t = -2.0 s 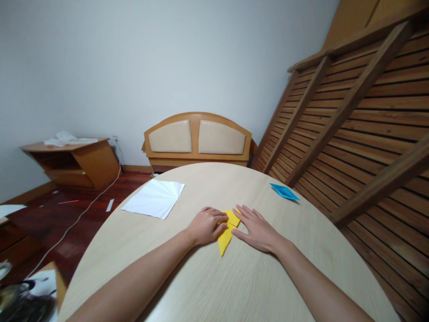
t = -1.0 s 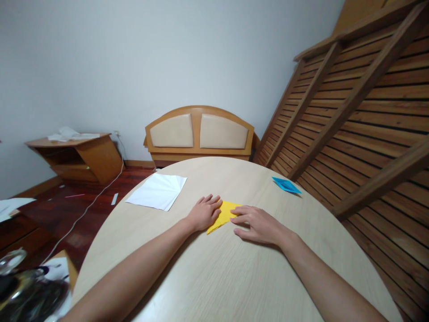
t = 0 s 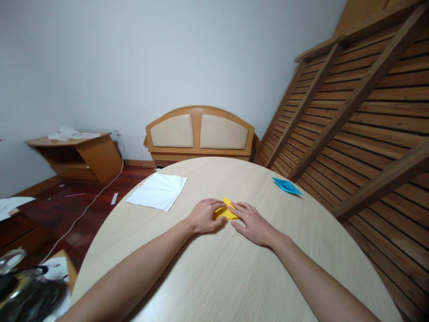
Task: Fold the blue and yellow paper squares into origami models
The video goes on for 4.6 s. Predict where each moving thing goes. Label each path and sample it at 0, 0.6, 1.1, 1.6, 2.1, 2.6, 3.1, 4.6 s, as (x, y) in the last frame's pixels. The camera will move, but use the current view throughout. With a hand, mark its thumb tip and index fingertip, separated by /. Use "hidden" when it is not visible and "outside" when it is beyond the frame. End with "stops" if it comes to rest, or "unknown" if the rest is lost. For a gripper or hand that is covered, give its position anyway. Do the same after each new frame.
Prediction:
yellow origami paper: (227, 210) (228, 209) (228, 209) (230, 209) (231, 209) (234, 211) (238, 217) (232, 218)
left hand: (225, 217)/(228, 206) (224, 218)/(228, 208) (225, 214)/(227, 207) (225, 216)/(228, 209) (221, 211)/(226, 203) (223, 213)/(227, 204) (228, 220)/(235, 206) (226, 227)/(235, 209)
right hand: (231, 222)/(226, 206) (234, 218)/(227, 206) (236, 215)/(229, 206) (239, 214)/(235, 211) (242, 209)/(236, 204) (243, 204)/(239, 200) (246, 203)/(241, 195) (233, 222)/(228, 212)

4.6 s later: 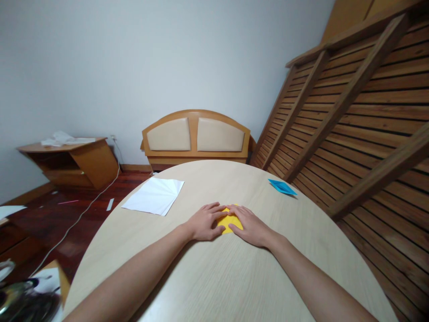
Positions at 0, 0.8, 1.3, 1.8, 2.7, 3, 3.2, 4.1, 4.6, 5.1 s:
left hand: (224, 230)/(232, 212) (222, 225)/(224, 207) (223, 230)/(230, 210) (223, 227)/(229, 212) (224, 230)/(229, 212) (224, 230)/(228, 212) (219, 221)/(223, 209) (219, 225)/(226, 220) (221, 229)/(227, 224) (222, 223)/(226, 224)
right hand: (230, 225)/(225, 215) (235, 221)/(234, 204) (229, 223)/(224, 208) (242, 217)/(235, 209) unknown

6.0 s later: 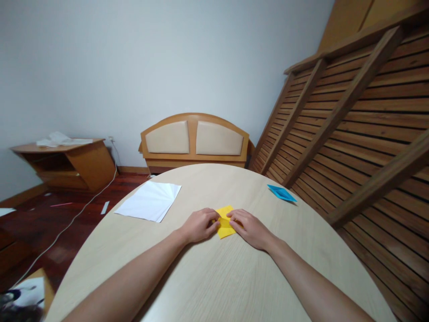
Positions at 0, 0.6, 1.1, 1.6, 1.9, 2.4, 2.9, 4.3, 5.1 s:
yellow origami paper: (225, 222) (225, 221) (223, 216) (223, 214) (223, 213) (225, 212) (224, 211) (221, 215) (221, 217)
left hand: (218, 224)/(221, 223) (219, 223)/(223, 221) (223, 228)/(226, 228) (215, 218)/(217, 211) (221, 223)/(226, 216) (220, 222)/(225, 217) (220, 223)/(225, 217) (212, 215)/(215, 207) (217, 235)/(221, 218)
right hand: (230, 222)/(227, 224) (231, 221)/(227, 219) (228, 225)/(221, 218) (224, 233)/(219, 219) (223, 235)/(219, 219) (223, 247)/(221, 223) (221, 240)/(220, 225) unknown

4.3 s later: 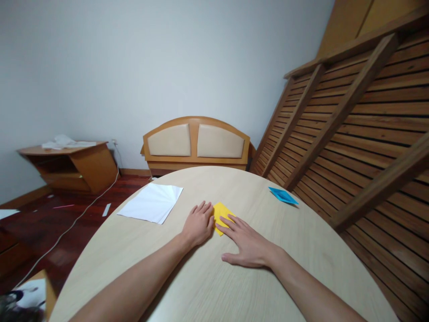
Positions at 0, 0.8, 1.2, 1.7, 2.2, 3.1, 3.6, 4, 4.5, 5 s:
yellow origami paper: (223, 217) (223, 220) (223, 221) (225, 226) (226, 228) stops
left hand: (214, 217)/(217, 209) (219, 237)/(223, 220) (219, 233)/(224, 224) (219, 242)/(227, 228) (221, 248)/(229, 228) (219, 242)/(232, 233) stops

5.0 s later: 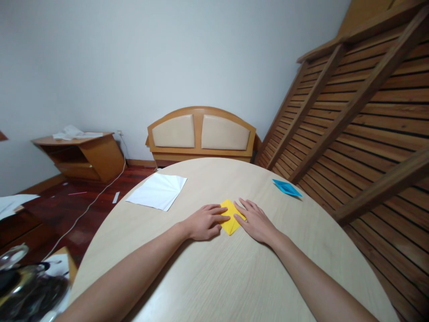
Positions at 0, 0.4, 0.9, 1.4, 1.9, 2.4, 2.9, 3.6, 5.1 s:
left hand: (220, 228)/(231, 219) (220, 227)/(232, 219) (221, 226)/(231, 220) (221, 220)/(226, 209) (221, 215)/(223, 204) (214, 216)/(222, 206) (212, 216)/(216, 213) (213, 210)/(214, 209) (215, 213)/(218, 212)
right hand: (235, 215)/(234, 202) (230, 221)/(228, 205) (228, 232)/(225, 207) (229, 218)/(223, 210) (226, 218)/(224, 205) (233, 219)/(225, 205) (237, 217)/(234, 215) (233, 208)/(236, 210) (232, 209)/(235, 210)

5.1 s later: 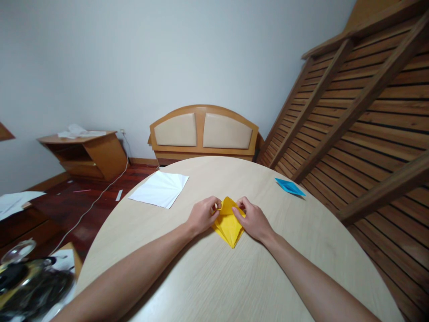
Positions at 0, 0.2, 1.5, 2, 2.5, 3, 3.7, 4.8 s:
yellow origami paper: (229, 223) (230, 223) (225, 225) (226, 221) (223, 216) (223, 212) (226, 210) (226, 209)
left hand: (216, 211)/(220, 210) (222, 211)/(222, 209) (218, 210)/(219, 204) (222, 213)/(226, 208) (216, 207)/(217, 193) (219, 212)/(219, 200) (223, 217)/(227, 205) (218, 220)/(227, 209)
right hand: (234, 207)/(237, 209) (235, 207)/(236, 208) (224, 231)/(224, 218) (227, 221)/(222, 218) (227, 224)/(220, 220) (223, 232)/(218, 218) (225, 228)/(220, 215) (227, 225)/(224, 224)

